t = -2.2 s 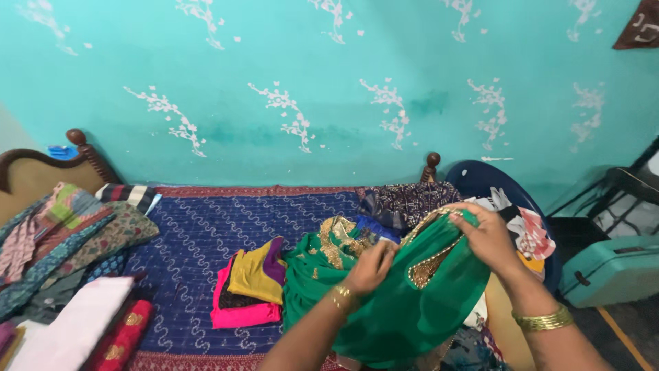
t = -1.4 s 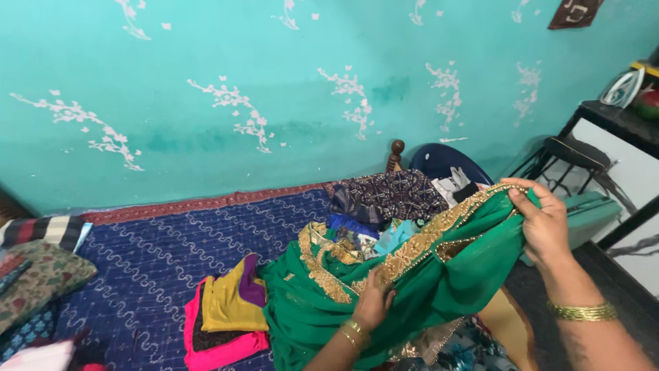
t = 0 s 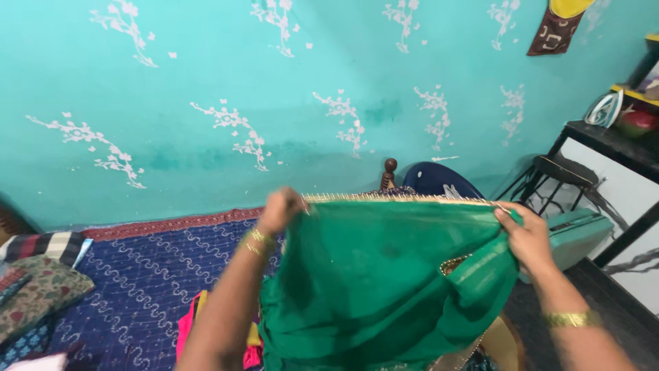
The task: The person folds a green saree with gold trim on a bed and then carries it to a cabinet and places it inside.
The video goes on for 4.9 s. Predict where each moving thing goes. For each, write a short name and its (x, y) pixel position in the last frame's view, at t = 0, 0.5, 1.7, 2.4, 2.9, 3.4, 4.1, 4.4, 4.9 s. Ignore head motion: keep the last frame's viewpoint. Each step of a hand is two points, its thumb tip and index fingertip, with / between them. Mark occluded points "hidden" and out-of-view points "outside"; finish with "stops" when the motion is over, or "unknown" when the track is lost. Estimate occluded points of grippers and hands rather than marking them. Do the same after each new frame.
green saree with gold trim: (386, 283) (397, 138) (414, 268) (447, 269) (375, 203) (395, 217) (363, 261) (376, 265) (400, 269)
left hand: (305, 203)/(303, 203) outside (405, 223)/(398, 201) (397, 299)/(387, 285) (227, 39)/(220, 22) (294, 109)/(284, 105) (376, 179)/(369, 167) (367, 240)/(357, 234) (337, 271)/(337, 264)
right hand: (496, 210)/(493, 203) (606, 38)/(617, 24) (459, 162)/(454, 156) (519, 148)/(516, 143) (522, 135)/(531, 130) unknown

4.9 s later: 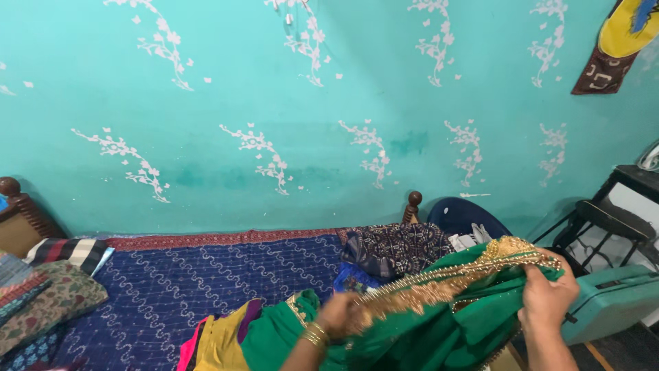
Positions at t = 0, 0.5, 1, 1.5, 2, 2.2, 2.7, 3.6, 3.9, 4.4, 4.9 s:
green saree with gold trim: (432, 314) (372, 331) (382, 332) (388, 315) (375, 334) (373, 338) (374, 321) (378, 321) (380, 326) (384, 313) (367, 312)
left hand: (363, 306)/(363, 298) (384, 276)/(379, 267) (386, 302)/(385, 287) (349, 279)/(346, 273) (385, 261)/(386, 251) (393, 294)/(384, 272) (327, 271)/(325, 264) (341, 311)/(338, 305) (353, 305)/(355, 291) (376, 316)/(372, 305) (310, 252)/(309, 239)
right hand: (525, 260)/(533, 250) (401, 294)/(414, 252) (416, 272)/(414, 255) (461, 251)/(466, 232) (385, 274)/(386, 248) (407, 268)/(401, 246) (431, 254)/(434, 233) (417, 258)/(419, 239) (427, 248)/(428, 229) (420, 236)/(423, 220) (430, 247)/(433, 230)

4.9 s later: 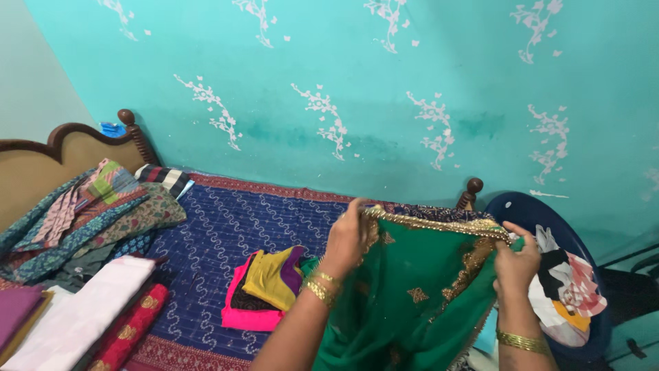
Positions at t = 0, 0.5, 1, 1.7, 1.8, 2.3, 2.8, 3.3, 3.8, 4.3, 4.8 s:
green saree with gold trim: (412, 289) (400, 308) (437, 308) (525, 292) (492, 280) (379, 286) (393, 312) (379, 320) (367, 301) (354, 307) (356, 311)
left hand: (367, 219)/(368, 206) (432, 233)/(434, 213) (389, 291)/(385, 280) (419, 216)/(432, 196) (374, 200)/(380, 179) (319, 240)/(310, 218) (402, 280)/(405, 271) (385, 279)/(389, 273) (348, 253)/(343, 238) (348, 249)/(352, 245) (350, 253)/(357, 252)
right hand: (496, 242)/(504, 224) (431, 256)/(436, 227) (517, 250)/(520, 223) outside (632, 228)/(646, 206) (405, 170)/(426, 162) (400, 233)/(397, 229) (383, 271)/(384, 262) (390, 237)/(394, 227) (357, 258)/(351, 246) (363, 260)/(364, 246)

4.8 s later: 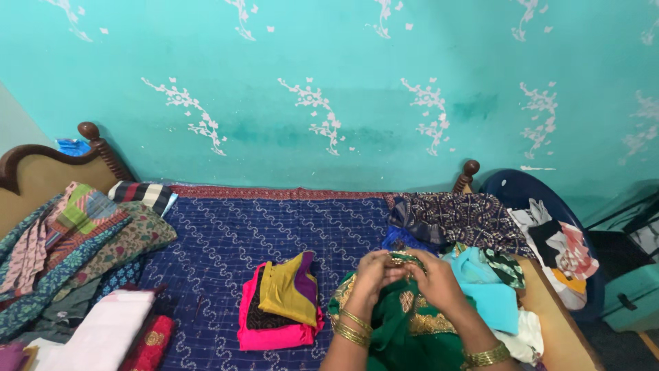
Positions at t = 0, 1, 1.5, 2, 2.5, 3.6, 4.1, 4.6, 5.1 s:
green saree with gold trim: (407, 319) (428, 303) (450, 293) (467, 287) (480, 289) (482, 284) (438, 245) (463, 260) (450, 250)
left hand: (385, 256)/(391, 254) (447, 310)/(446, 290) (444, 301)/(456, 295) (442, 259)/(438, 254) (469, 269)/(469, 262) (423, 226)/(426, 220) (367, 129)/(380, 114) (423, 276)/(431, 264) (441, 268)/(427, 246)
right hand: (410, 265)/(408, 250) (483, 239)/(483, 226) (518, 210)/(515, 199) (552, 205)/(549, 193) (576, 208)/(571, 195) (599, 223)/(597, 213) (607, 188)/(612, 176) (565, 152)/(570, 142) (537, 139)/(546, 129)

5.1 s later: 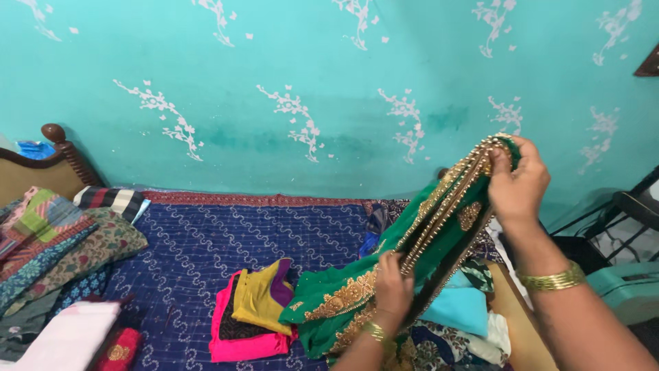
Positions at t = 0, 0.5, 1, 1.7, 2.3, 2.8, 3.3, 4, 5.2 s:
green saree with gold trim: (422, 258) (433, 263) (413, 280) (453, 257) (450, 267) (445, 259) (464, 266) (425, 217) (433, 291)
left hand: (415, 275)/(401, 254) (385, 215)/(380, 193) (441, 195)/(429, 166) (413, 244)/(392, 226) (386, 236)/(385, 239) (369, 208)/(372, 196) (429, 272)/(420, 255) (375, 39)/(376, 40) (370, 277)/(368, 267)
right hand: (498, 150)/(506, 141) (552, 182)/(562, 174) (449, 200)/(449, 185) (559, 178)/(545, 164) (571, 180)/(552, 173) (552, 177)/(532, 172) (541, 184)/(521, 180) (542, 181)/(530, 178) (523, 208)/(514, 204)

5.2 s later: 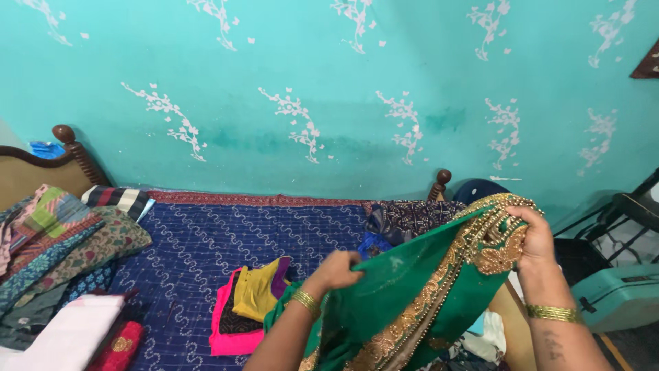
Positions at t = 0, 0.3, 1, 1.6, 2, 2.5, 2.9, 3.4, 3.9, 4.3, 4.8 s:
green saree with gold trim: (422, 289) (421, 288) (423, 285) (423, 284) (423, 282) (421, 279) (423, 284) (421, 289) (431, 294) (427, 290) (403, 310)
left hand: (362, 274)/(360, 264) (366, 289)/(369, 277) (403, 287)/(403, 281) (393, 295)/(391, 289) (396, 290)/(398, 285) (382, 275)/(382, 270) (360, 257)/(358, 251) (386, 300)/(395, 285) (427, 308)/(417, 293) (357, 242)/(353, 236) (446, 230)/(445, 226)
right hand: (512, 207)/(503, 204) (506, 198)/(496, 195) (504, 191)/(494, 188) (500, 191)/(489, 187) (499, 190)/(488, 187) (499, 195)/(487, 191) (513, 203)/(503, 200) (516, 203)/(503, 198) (518, 203)/(506, 199) (518, 246)/(521, 234) (423, 255)/(439, 218)

